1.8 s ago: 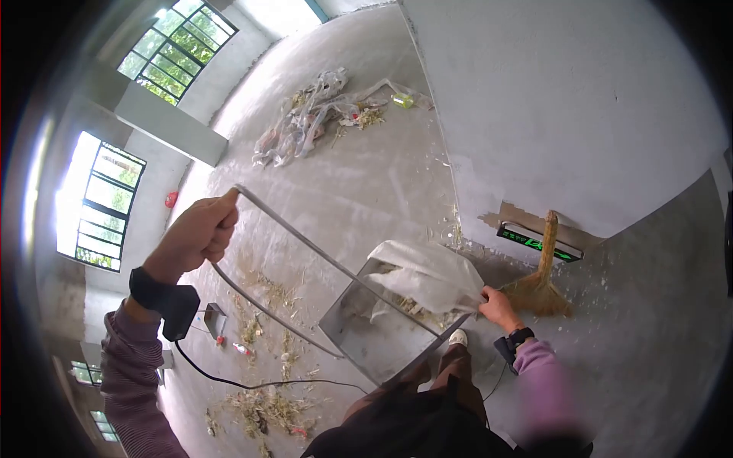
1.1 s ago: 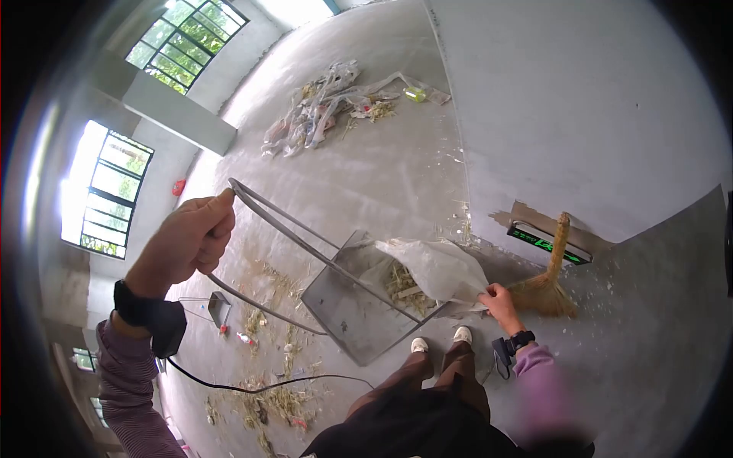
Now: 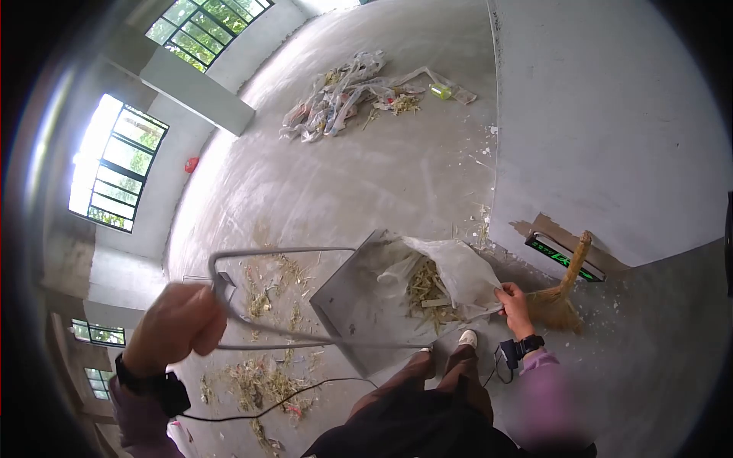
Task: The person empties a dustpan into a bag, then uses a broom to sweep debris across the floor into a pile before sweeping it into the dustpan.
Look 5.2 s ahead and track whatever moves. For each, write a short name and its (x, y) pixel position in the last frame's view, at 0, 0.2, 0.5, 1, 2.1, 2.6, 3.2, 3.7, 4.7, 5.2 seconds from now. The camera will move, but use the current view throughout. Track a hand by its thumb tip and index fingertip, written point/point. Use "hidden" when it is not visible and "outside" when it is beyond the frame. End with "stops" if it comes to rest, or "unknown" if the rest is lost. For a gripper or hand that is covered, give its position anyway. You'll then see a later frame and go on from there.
long-handled silver metal dustpan: (361, 307) (360, 300) (361, 310) (353, 307) (345, 312) (368, 315) stops
white printed woven sack: (447, 278) (448, 277) (453, 276) (451, 276) (434, 271) (439, 272) (436, 270) (440, 266) (456, 260) (454, 262)
left hand: (213, 292)/(202, 332) (241, 300)/(233, 335) (224, 329)/(222, 342) (192, 305)/(195, 336) (285, 328)/(287, 335) (334, 336)/(334, 339) (364, 263)/(363, 267) (446, 281)/(442, 266) (449, 292)/(452, 279) (415, 271)/(416, 266)
right hand: (498, 289)/(499, 291) (492, 283)/(490, 285) (498, 275)/(494, 277) (508, 271)/(505, 269) (513, 263)/(509, 262) (506, 267)/(506, 265) (506, 270)/(506, 267) (489, 272)/(486, 277) (517, 261)/(514, 258) (517, 261)/(515, 258)

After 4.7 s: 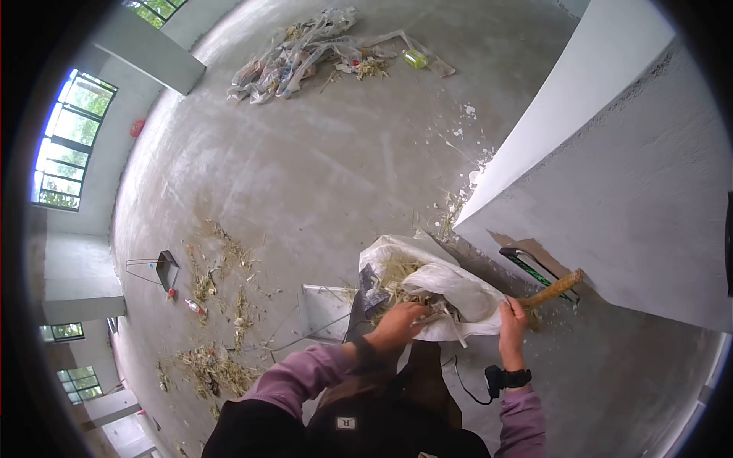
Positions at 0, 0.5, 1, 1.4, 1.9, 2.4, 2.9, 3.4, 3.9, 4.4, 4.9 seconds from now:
white printed woven sack: (429, 292) (428, 292) (436, 295) (446, 302) (446, 291) (447, 288) (461, 281) (455, 283) (446, 281) (464, 281) (462, 282)
left hand: (419, 328)/(423, 312) (376, 295)/(377, 289) (369, 278)/(366, 282) (374, 287)/(373, 291) (390, 257)/(385, 263) (382, 264)/(374, 269) (391, 241)/(390, 249) (381, 241)/(380, 248) (385, 253)/(386, 252) (378, 243)/(383, 258) (393, 247)/(387, 264)
right hand: (504, 303)/(499, 297) (503, 304)/(501, 297) (507, 309)/(507, 302) (525, 327)/(524, 323) (521, 320)/(523, 317) (487, 332)/(480, 343) (507, 332)/(504, 343) (503, 327)/(496, 342) (495, 339)/(490, 350) (527, 332)/(519, 342) (524, 330)/(519, 340)

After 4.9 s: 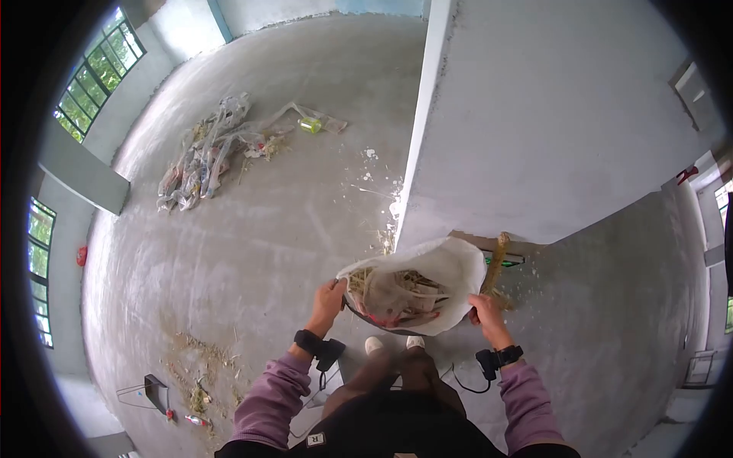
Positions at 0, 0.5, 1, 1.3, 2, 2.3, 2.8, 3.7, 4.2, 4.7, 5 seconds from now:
white printed woven sack: (410, 289) (412, 287) (416, 279) (419, 281) (425, 276) (427, 280) (426, 271) stops
straw broom: (495, 275) (495, 275) (495, 275) (495, 275) (495, 275) (495, 275) (495, 275) (484, 300) (491, 359) (495, 369) (490, 369)
left hand: (344, 279)/(345, 295) (353, 283)/(345, 285) (377, 256)/(368, 259) (371, 250)/(366, 259) (399, 239)/(397, 226) (392, 237)/(384, 243) (386, 235)/(379, 238) (340, 440)/(341, 443) (309, 441)/(299, 436) (315, 449)/(303, 444) (314, 454)/(300, 450)
right hand: (472, 296)/(473, 305) (481, 299)/(478, 308) (477, 296)/(477, 305) (483, 284)/(481, 295) (485, 284)/(486, 294) (492, 286)/(495, 296) (505, 269)/(504, 280) (511, 269)/(501, 273) (506, 366)/(499, 368) (498, 391)/(499, 392) (489, 401)/(491, 403)

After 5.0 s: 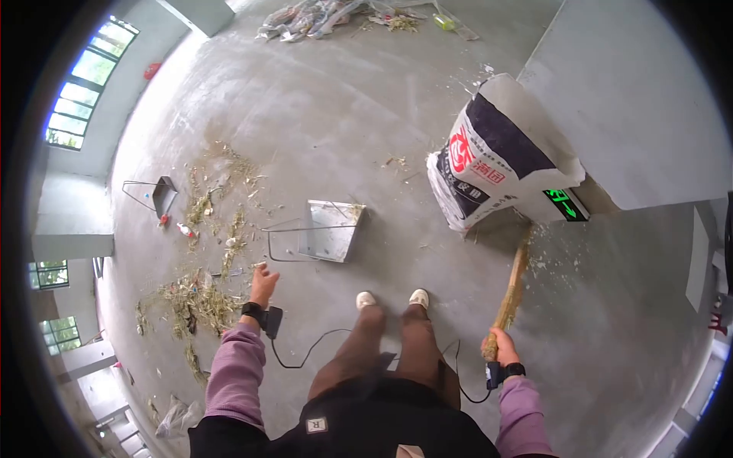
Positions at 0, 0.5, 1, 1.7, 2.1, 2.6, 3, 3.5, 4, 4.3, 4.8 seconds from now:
long-handled silver metal dustpan: (331, 231) (331, 231) (331, 231) (323, 253) (289, 296) (280, 312) (291, 270) (293, 225) (291, 206) (295, 210) (305, 217)
straw broom: (513, 292) (437, 304) (348, 291) (308, 261) (341, 221) (293, 159) (349, 82) (385, 72) (413, 51) (373, 53) (416, 25)
left hand: (277, 274)/(265, 265) (262, 255)/(253, 245) (269, 247)/(266, 237) (241, 269)/(240, 280) (238, 311)/(236, 321) (214, 312)/(214, 324) (217, 280)/(219, 292) (226, 212)/(223, 218) (230, 183)/(228, 191) (232, 179)/(231, 187) (237, 192)/(237, 200)
right hand: (492, 329)/(491, 334) (420, 364)/(424, 366) (356, 369)/(360, 370) (326, 316)/(328, 320) (335, 255)/(336, 261) (311, 194)/(313, 202) (344, 134)/(352, 137) (379, 98)/(376, 105) (404, 79)/(404, 86) (371, 74)/(371, 82) (415, 47)/(418, 52)

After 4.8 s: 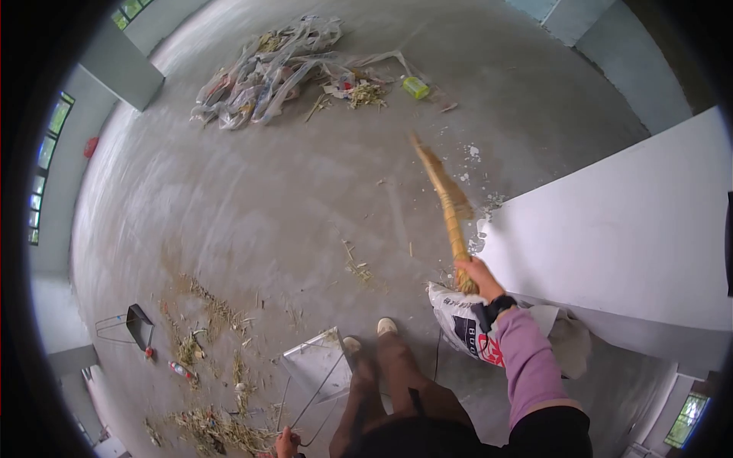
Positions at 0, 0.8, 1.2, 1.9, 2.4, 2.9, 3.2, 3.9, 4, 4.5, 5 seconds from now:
long-handled silver metal dustpan: (317, 365) (326, 399) (323, 424) outside outside (333, 447) (323, 442) (293, 457) outside (291, 447) (279, 422)
straw broom: (449, 208) (313, 334) (354, 349) (280, 412) (301, 365) (229, 410) (247, 365) (197, 401) (186, 409) (148, 372) (157, 379)
left hand: (284, 425)/(288, 433) (304, 453)/outside outside outside outside outside outside outside outside outside (300, 449)/(306, 443)
right hand: (456, 262)/(457, 263) (352, 375)/(356, 375) (386, 393)/(390, 389) (329, 430)/(332, 429) (312, 385)/(317, 383) (260, 401)/(265, 405) (280, 382)/(285, 382) (205, 400)/(210, 403) (189, 398)/(193, 401) (154, 372)/(156, 372) (155, 371)/(156, 372)

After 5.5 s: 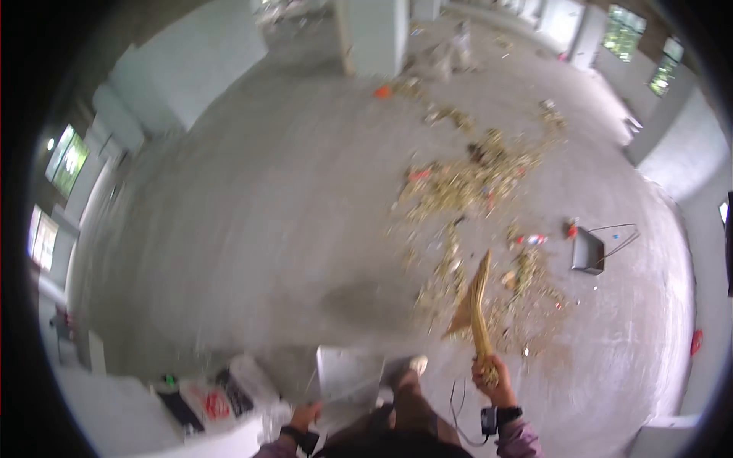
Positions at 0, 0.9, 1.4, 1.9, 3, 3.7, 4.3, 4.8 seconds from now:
long-handled silver metal dustpan: (349, 376) (319, 452) (327, 441) (327, 401) (397, 325) (413, 322) (434, 323) (459, 328)
straw broom: (475, 309) (289, 396) (378, 343) (380, 335) (505, 362) (508, 393) (535, 371) (550, 378)
left hand: (320, 405)/(318, 415) outside outside (297, 441)/(298, 434) (353, 345)/(344, 348) (376, 327)/(368, 327) (396, 323)/(388, 322) (425, 326)/(414, 324)
right hand: (491, 357)/(476, 360) (319, 406)/(317, 407) (415, 366)/(409, 370) (425, 353)/(421, 353) (493, 415)/(485, 416) (489, 404)/(484, 407) (518, 411)/(512, 410) (516, 402)/(511, 405)

